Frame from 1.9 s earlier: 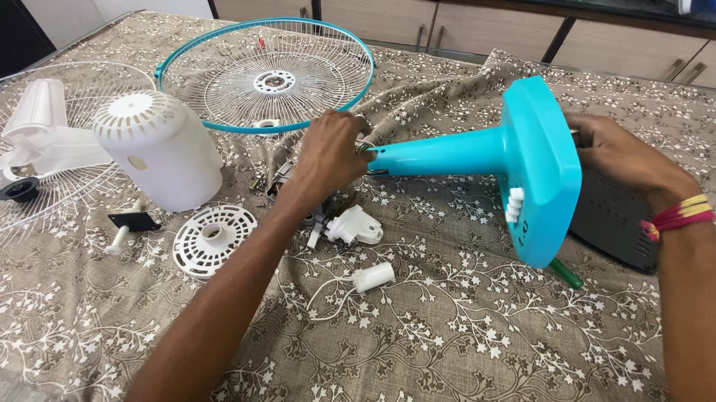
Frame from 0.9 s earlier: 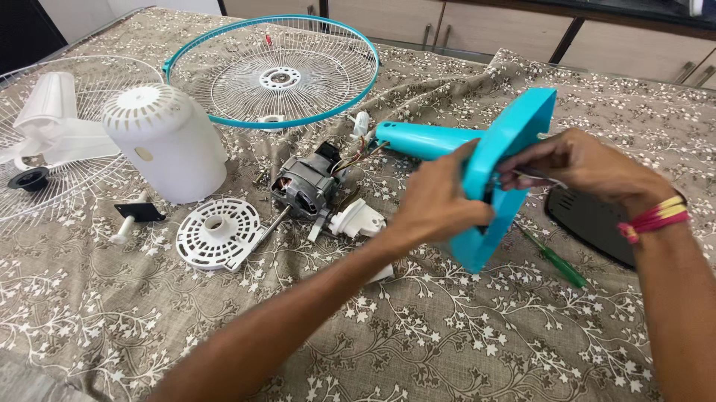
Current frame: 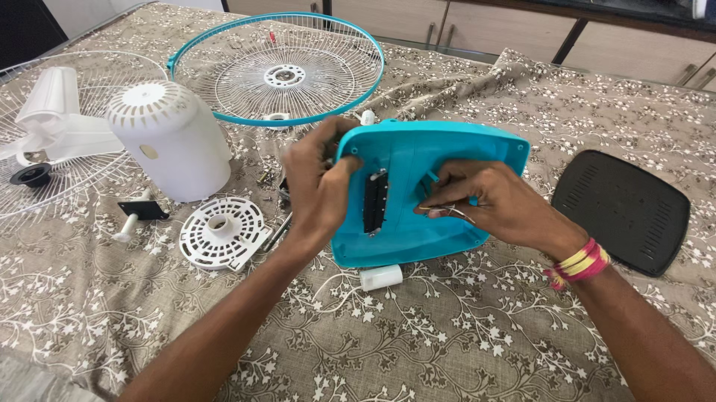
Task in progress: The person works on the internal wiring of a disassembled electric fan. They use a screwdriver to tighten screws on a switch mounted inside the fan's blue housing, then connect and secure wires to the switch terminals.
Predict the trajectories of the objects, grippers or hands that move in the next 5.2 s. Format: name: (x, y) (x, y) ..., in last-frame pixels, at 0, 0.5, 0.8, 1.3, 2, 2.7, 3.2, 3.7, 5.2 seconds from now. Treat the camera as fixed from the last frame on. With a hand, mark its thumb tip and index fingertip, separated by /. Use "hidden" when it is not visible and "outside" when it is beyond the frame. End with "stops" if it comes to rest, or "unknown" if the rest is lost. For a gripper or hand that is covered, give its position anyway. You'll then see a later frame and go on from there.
blue plastic fan base housing: (425, 190) (427, 190) (428, 197) (426, 201) (419, 199) (420, 207) stops
bunch of thin colored wires: (447, 209) (456, 220) (458, 208) (436, 197) (432, 179) (414, 207) (414, 219) (417, 228) (411, 225)
left hand: (352, 162)/(359, 140) (396, 197)/(411, 186) (431, 228)/(428, 225) (434, 219)/(427, 198) (420, 203)/(413, 186) (382, 217)/(378, 210) (383, 242)/(378, 238) (393, 245)/(387, 245) (400, 251)/(389, 249)
right hand: (437, 224)/(423, 210) (452, 228)/(436, 221) (453, 222)/(442, 212) (436, 214)/(428, 207) (426, 198)/(421, 200) (422, 220)/(422, 204) (435, 261)/(419, 246) (446, 277)/(440, 273) (422, 244)/(425, 232)

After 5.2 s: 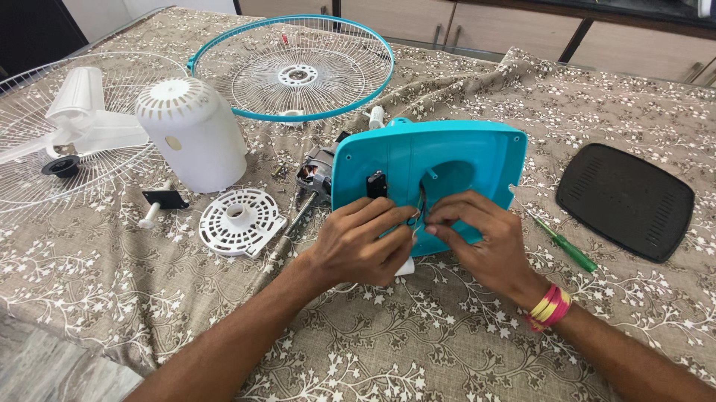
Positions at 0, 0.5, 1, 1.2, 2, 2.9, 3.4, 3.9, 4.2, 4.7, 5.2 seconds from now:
left hand: (409, 236)/(399, 234) (433, 221)/(424, 208) (404, 200)/(397, 204) (402, 198)/(389, 208) (397, 201)/(402, 196) (391, 193)/(406, 187) (408, 202)/(401, 202) (400, 191)/(388, 190) (370, 179)/(362, 177) (371, 182)/(367, 168) (376, 187)/(373, 172)
right hand: (430, 230)/(433, 220) (428, 219)/(428, 210) (418, 217)/(418, 210) (417, 217)/(417, 209) (422, 217)/(424, 207) (426, 204)/(424, 198) (424, 205)/(425, 196) (411, 195)/(411, 184) (423, 181)/(419, 173) (408, 187)/(408, 179) (414, 195)/(411, 195)

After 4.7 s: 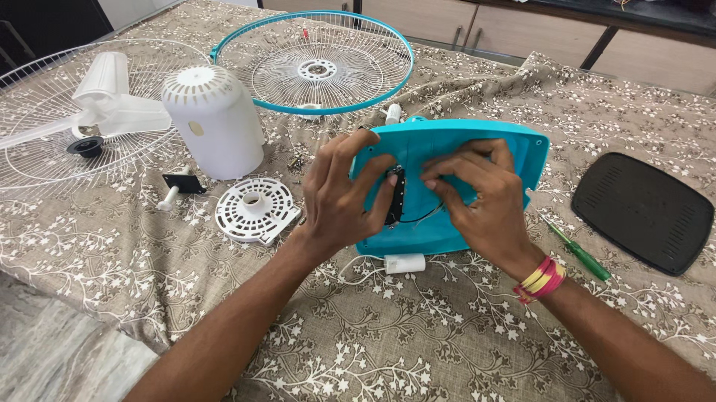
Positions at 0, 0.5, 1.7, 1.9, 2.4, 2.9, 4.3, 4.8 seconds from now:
left hand: (392, 176)/(389, 162) (397, 181)/(395, 166) (401, 183)/(402, 166) (399, 184)/(405, 164) (401, 185)/(405, 166) (402, 186)/(407, 170) (406, 183)/(399, 185) (407, 191)/(417, 179)
right hand: (429, 183)/(429, 175) (434, 192)/(431, 191) (427, 193)/(435, 174) (428, 183)/(436, 171) (418, 177)/(432, 164) (418, 179)/(431, 165) (431, 186)/(462, 180) (430, 194)/(462, 164)

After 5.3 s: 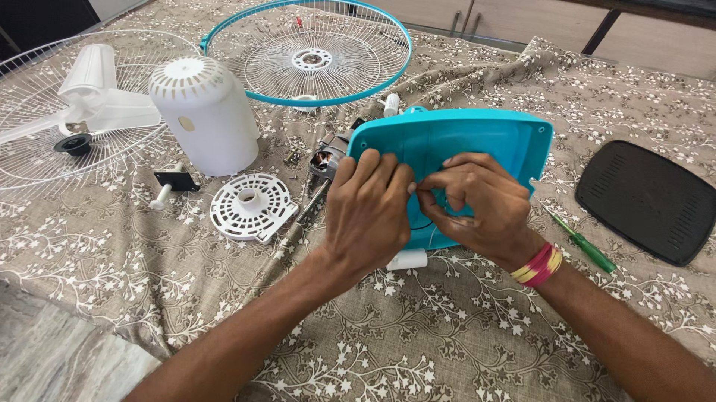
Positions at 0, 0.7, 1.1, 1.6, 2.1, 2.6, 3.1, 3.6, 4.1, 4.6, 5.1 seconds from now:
bunch of thin colored wires: (426, 210) (436, 204) (434, 204) (434, 194) (434, 201) (437, 201) stops
left hand: (408, 187)/(402, 187) (412, 180)/(413, 170) (400, 183)/(407, 171) (406, 175)/(393, 177) (411, 171)/(392, 181) (407, 176)/(385, 186) (400, 178)/(394, 141) (399, 181)/(405, 143) (399, 180)/(404, 157) stops
right hand: (418, 189)/(453, 200) (431, 178)/(472, 155) (428, 182)/(467, 161) (420, 191)/(429, 165) (422, 180)/(424, 170) (427, 174)/(432, 166) (428, 169)/(429, 160) stops

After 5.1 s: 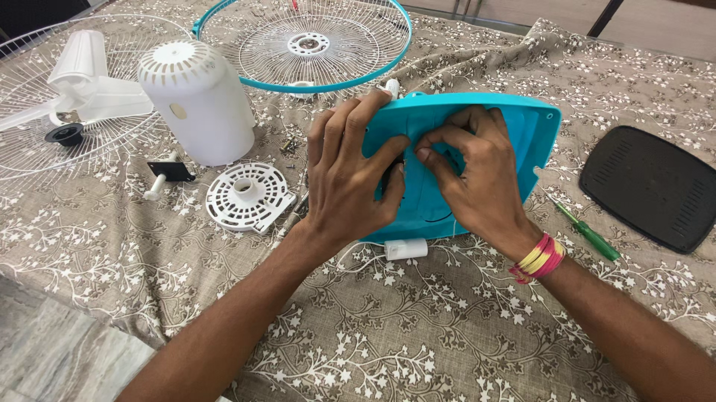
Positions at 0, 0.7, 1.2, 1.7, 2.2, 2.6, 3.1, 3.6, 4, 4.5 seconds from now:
bunch of thin colored wires: (436, 184) (435, 184) (437, 184) (435, 180) (435, 178) (433, 178) (432, 178) (429, 178) (425, 178) (422, 179)
left hand: (396, 169)/(402, 146) (396, 168)/(405, 145) (398, 167)/(405, 144) (402, 167)/(404, 146) (407, 160)/(403, 147) (403, 162)/(403, 151) (407, 157)/(400, 152) (400, 152)/(399, 149) (399, 153)/(399, 150) (391, 155)/(399, 148)
right hand: (422, 156)/(425, 146) (418, 159)/(423, 148) (421, 157)/(424, 147) (414, 159)/(420, 147) (414, 159)/(418, 147) (414, 159)/(416, 146) (413, 158)/(417, 145) (411, 158)/(416, 150) (419, 157)/(417, 153) (410, 165)/(418, 158)

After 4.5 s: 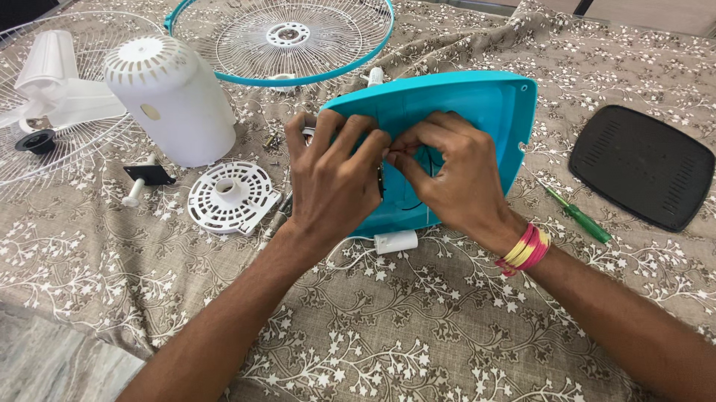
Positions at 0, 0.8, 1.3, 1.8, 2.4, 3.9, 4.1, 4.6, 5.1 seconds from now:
left hand: (374, 151)/(381, 143) (385, 162)/(383, 145) (391, 159)/(380, 151) (386, 161)/(386, 143) (382, 162)/(381, 152) (387, 152)/(380, 141) (385, 153)/(380, 143) (376, 146)/(376, 142) (380, 148)/(379, 147)
right hand: (394, 160)/(402, 153) (402, 154)/(408, 147) (404, 151)/(406, 142) (403, 150)/(405, 141) (402, 153)/(405, 146) (400, 148)/(405, 136) (400, 147)/(406, 132) (396, 177)/(394, 154) (387, 180)/(384, 152)

